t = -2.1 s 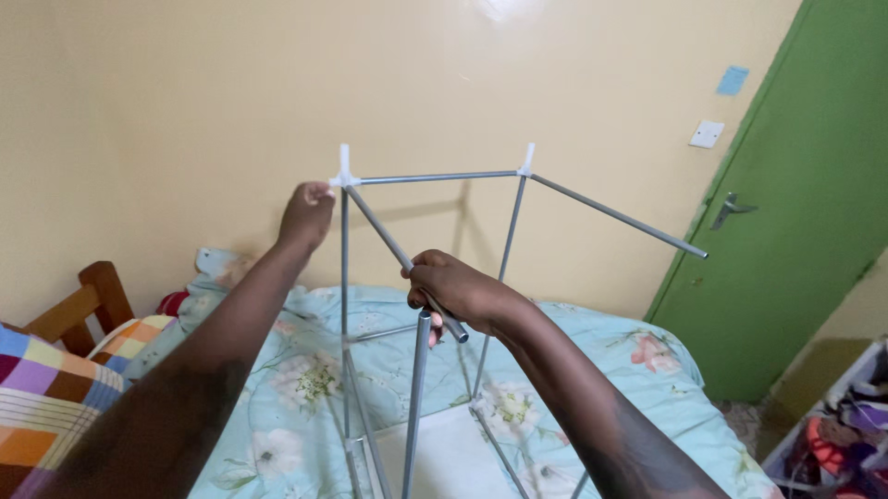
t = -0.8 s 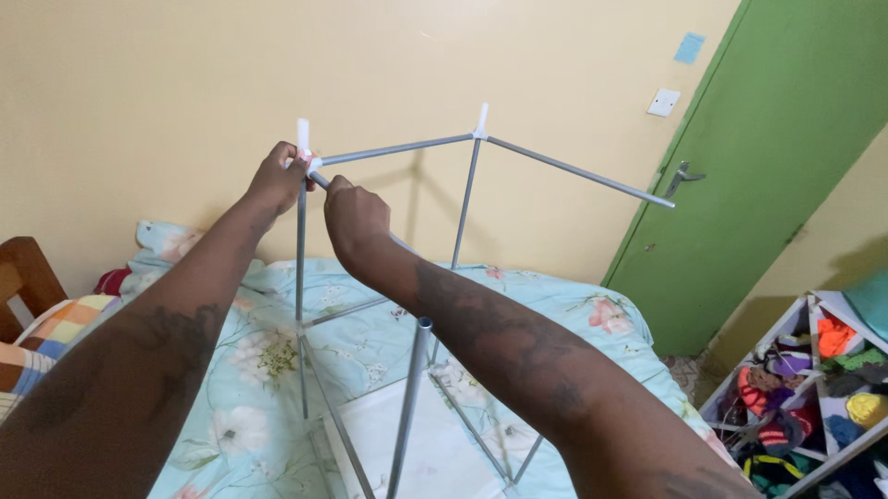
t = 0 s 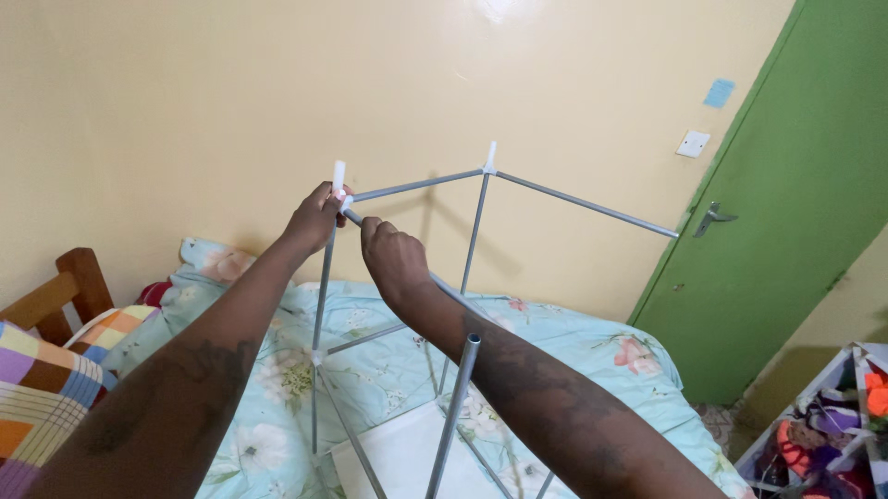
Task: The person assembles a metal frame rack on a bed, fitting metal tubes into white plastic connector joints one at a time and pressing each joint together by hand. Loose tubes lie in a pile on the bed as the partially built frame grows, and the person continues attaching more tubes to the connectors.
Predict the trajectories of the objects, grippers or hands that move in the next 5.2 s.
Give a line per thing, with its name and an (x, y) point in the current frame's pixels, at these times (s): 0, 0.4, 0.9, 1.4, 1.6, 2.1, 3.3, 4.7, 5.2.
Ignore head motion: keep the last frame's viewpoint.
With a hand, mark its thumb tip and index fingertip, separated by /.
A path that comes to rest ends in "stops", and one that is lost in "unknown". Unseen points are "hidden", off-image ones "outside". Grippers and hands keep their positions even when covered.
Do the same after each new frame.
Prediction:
gray metal tube: (431, 276) (395, 282) (413, 307) (403, 325) (416, 328) (360, 398) outside hidden hidden
metal rack frame with white connectors: (393, 333) (371, 346) (356, 367) (339, 385) (321, 400) (302, 431) (317, 388) stops
left hand: (345, 187)/(355, 195) (302, 191)/(316, 197) (283, 195)/(297, 202) (244, 197)/(261, 207) (194, 192)/(218, 203) (147, 212)/(109, 183) outside outside (211, 441)/(178, 387)
right hand: (371, 238)/(378, 237) (354, 264)/(362, 272) (352, 281)/(372, 281) (337, 303)/(353, 303) (354, 321)/(344, 315) (348, 405)/(351, 392) outside outside (331, 393)/(301, 411)

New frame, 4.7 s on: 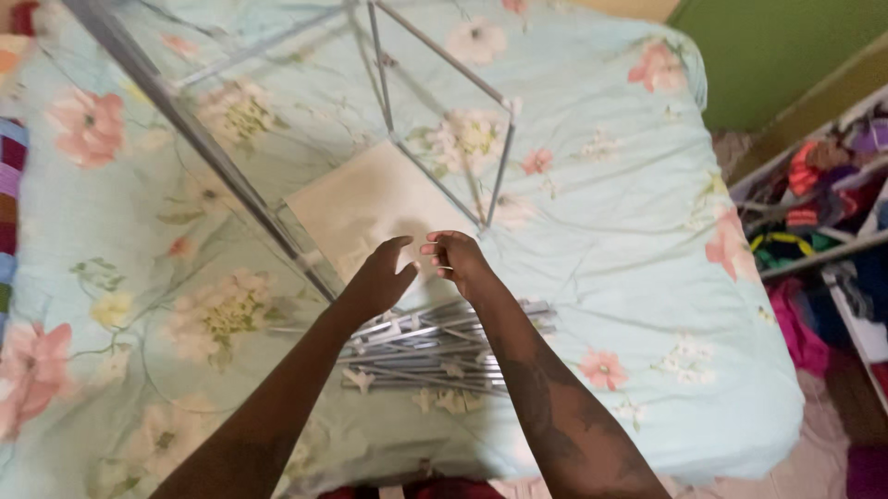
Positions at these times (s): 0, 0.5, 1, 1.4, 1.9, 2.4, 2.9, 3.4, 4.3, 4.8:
gray metal tube: (194, 136) (194, 136) (247, 75) (183, 9) (127, 58) (154, 66) (134, 74) (144, 73) (163, 59) (148, 63)
metal rack frame with white connectors: (347, 118) (347, 118) (347, 118) (310, 49) (297, 56) stops
left hand: (419, 264)/(410, 233) (139, 39)/outside (252, 68)/(281, 90) outside/(234, 27) (198, 143)/(206, 111) (238, 194)/(244, 183) (251, 195)/(220, 207) (224, 202)/(229, 191) (239, 191)/(234, 186) (246, 194)/(222, 205)
right hand: (439, 237)/(430, 236) (282, 46)/(265, 75) (331, 243)/(298, 217) (290, 203)/(264, 176) (248, 221)/(235, 207) (258, 224)/(255, 212) (256, 227)/(256, 213) (254, 230)/(249, 208) (263, 223)/(260, 206) (259, 221)/(259, 204)

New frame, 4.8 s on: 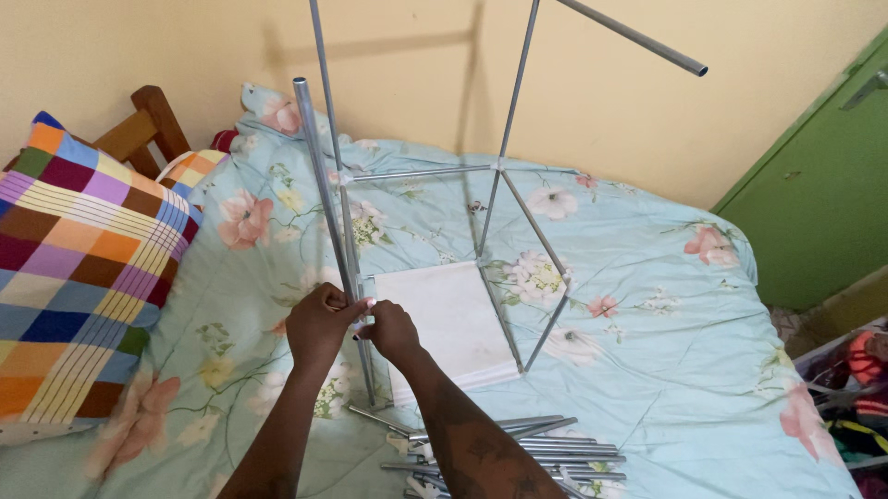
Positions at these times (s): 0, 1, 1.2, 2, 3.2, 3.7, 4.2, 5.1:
gray metal tube: (326, 195) (322, 198) (281, 173) (536, 380) (487, 453) hidden hidden hidden
metal rack frame with white connectors: (429, 208) (428, 205) (430, 207) (439, 240) (439, 240) (439, 240) (439, 240) (420, 215)
left hand: (366, 306)/(342, 312) (359, 307)/(363, 297) (345, 293)/(322, 304) (430, 405)/(440, 397) (419, 472)/(416, 475) (364, 401)/(352, 388) (354, 326)/(359, 313) (367, 309)/(369, 309)
right hand: (359, 330)/(362, 314) (359, 334)/(363, 314) (363, 331)/(359, 319) (590, 361)/(542, 337) outside (479, 413)/(469, 409) (361, 354)/(364, 337) (368, 334)/(367, 333)

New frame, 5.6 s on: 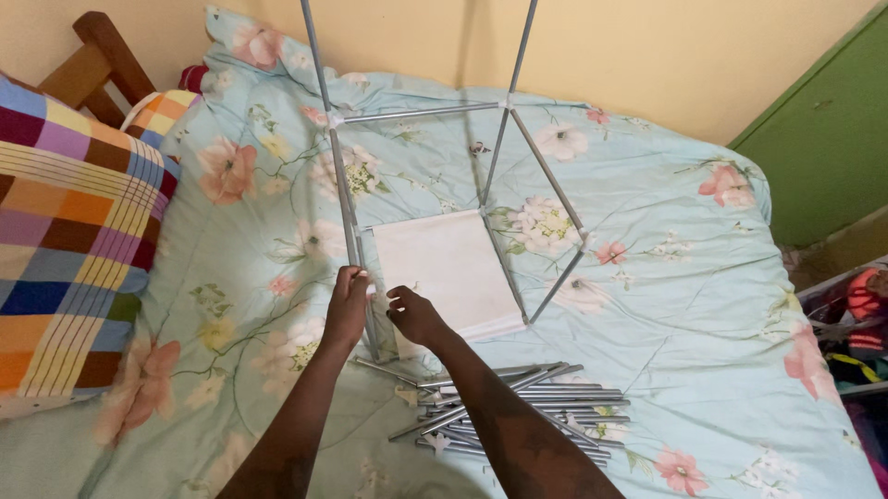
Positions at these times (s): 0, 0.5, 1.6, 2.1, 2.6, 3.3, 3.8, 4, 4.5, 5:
gray metal tube: hidden outside outside outside outside outside (732, 47) (739, 62) (678, 99) (682, 102)
metal rack frame with white connectors: (430, 166) (429, 162) (418, 107) (413, 92) (415, 87) (412, 105) (422, 115) (439, 115) (455, 115) (450, 118)
left hand: (364, 271)/(367, 273) (356, 238)/(348, 242) (273, 14)/outside outside outside outside outside outside outside outside
right hand: (388, 312)/(388, 293) (382, 259)/(380, 248) (324, 72)/(333, 45) (343, 53)/(353, 29) outside outside (675, 14)/outside (686, 26)/(703, 5) outside outside

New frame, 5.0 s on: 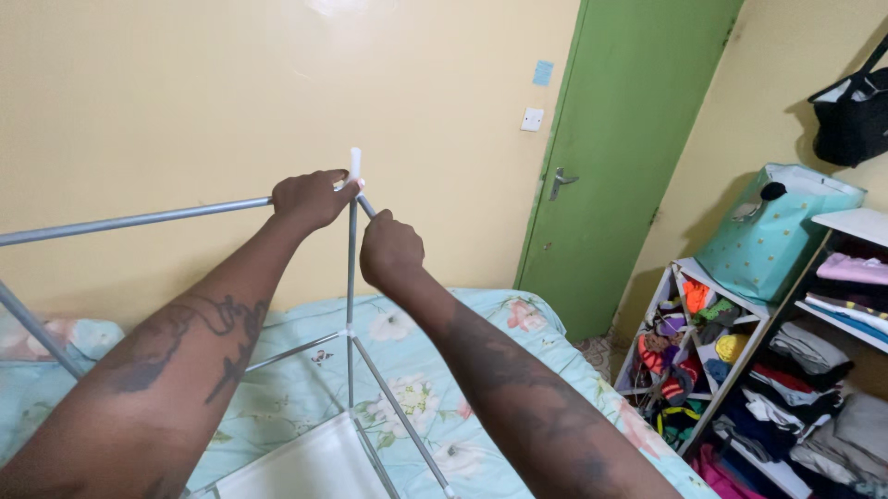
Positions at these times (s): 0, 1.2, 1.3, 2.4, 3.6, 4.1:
gray metal tube: (426, 302) (424, 322) (425, 324) (410, 334) (439, 345) (373, 316)
metal rack frame with white connectors: (253, 369) (255, 365) (253, 367) (251, 368) (234, 374) (238, 373)
left hand: (361, 184)/(345, 180) (359, 194)/(344, 188) (361, 195)/(344, 187) (356, 196)/(342, 190) (322, 188)/(306, 183) (312, 226)/(285, 178)
right hand: (369, 223)/(383, 231) (373, 240)/(378, 250) (376, 241)/(385, 252) (382, 240)/(366, 259) (386, 298)/(388, 292) (371, 306)/(382, 304)

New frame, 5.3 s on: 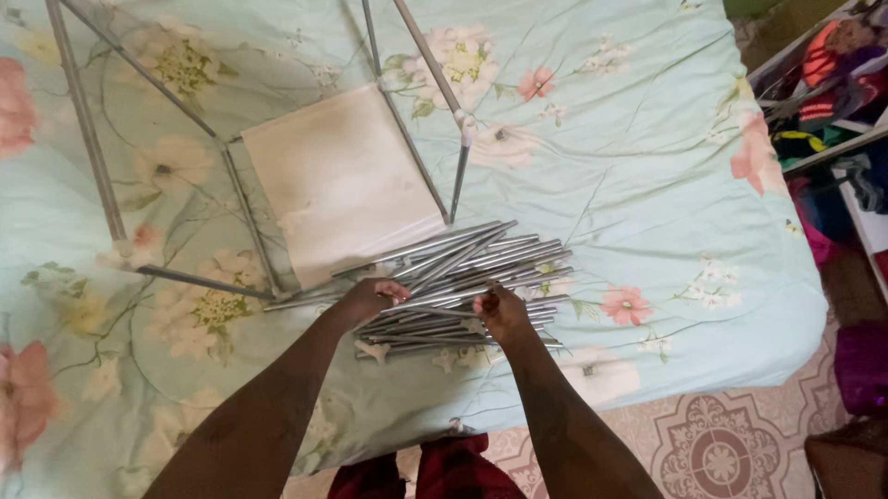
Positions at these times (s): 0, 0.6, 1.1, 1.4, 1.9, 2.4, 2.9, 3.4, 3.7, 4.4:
gray metal tube: (451, 312) (463, 290) (422, 311) stops
metal rack frame with white connectors: (284, 118) (284, 118) (284, 118) (284, 118) (284, 118) (281, 23) (286, 29) stops
left hand: (406, 301)/(416, 291) (392, 266)/(388, 254) (334, 208)/(333, 186) (254, 175)/(248, 158) (221, 195)/(171, 148) (180, 161)/(209, 158) (188, 142)/(207, 142) (197, 155)/(208, 162) (181, 170)/(210, 177) (214, 168)/(227, 180)
right hand: (493, 276)/(485, 280) (459, 260)/(452, 261) (424, 197)/(411, 196) (381, 119)/(366, 120) (348, 149)/(338, 148) (214, 199)/(235, 209) (180, 207)/(191, 231) (169, 210)/(193, 233) (195, 244)/(206, 239) (191, 238)/(204, 245)

